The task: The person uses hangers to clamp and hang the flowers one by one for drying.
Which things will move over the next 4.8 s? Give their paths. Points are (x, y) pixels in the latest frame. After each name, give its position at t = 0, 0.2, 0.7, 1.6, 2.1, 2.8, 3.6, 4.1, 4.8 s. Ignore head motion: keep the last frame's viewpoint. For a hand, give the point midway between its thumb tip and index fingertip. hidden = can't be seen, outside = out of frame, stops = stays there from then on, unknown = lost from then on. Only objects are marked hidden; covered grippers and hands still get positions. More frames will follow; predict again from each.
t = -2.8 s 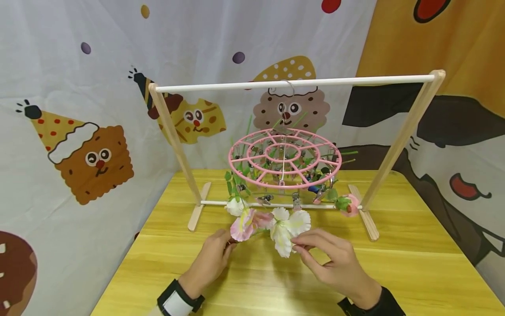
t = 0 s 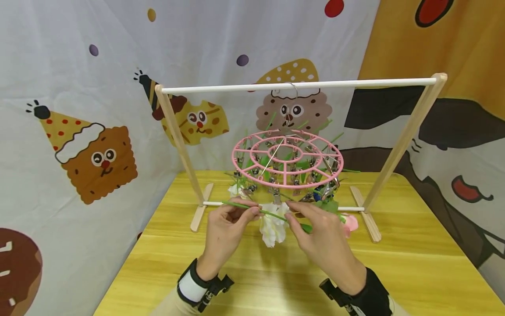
right hand: (290, 212) (289, 210) (283, 212) (283, 210) (288, 207) (293, 198) (289, 204) (290, 202) (299, 198)

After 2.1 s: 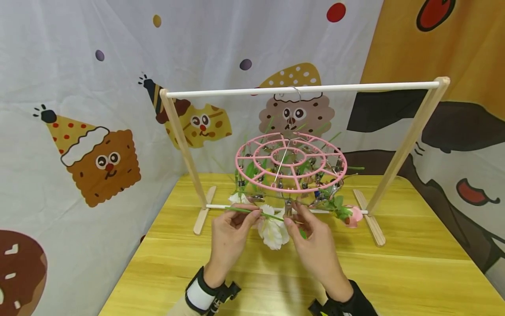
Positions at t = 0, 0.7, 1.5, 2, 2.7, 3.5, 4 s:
green-stemmed artificial flower: (270, 216) (273, 216) (275, 214) (276, 212) (279, 212) (285, 211) (285, 210)
left hand: (262, 213) (265, 212) (269, 211) (271, 209) (270, 208) (277, 209) (276, 209)
right hand: (292, 210) (296, 201) (292, 207) (294, 205) (303, 201) stops

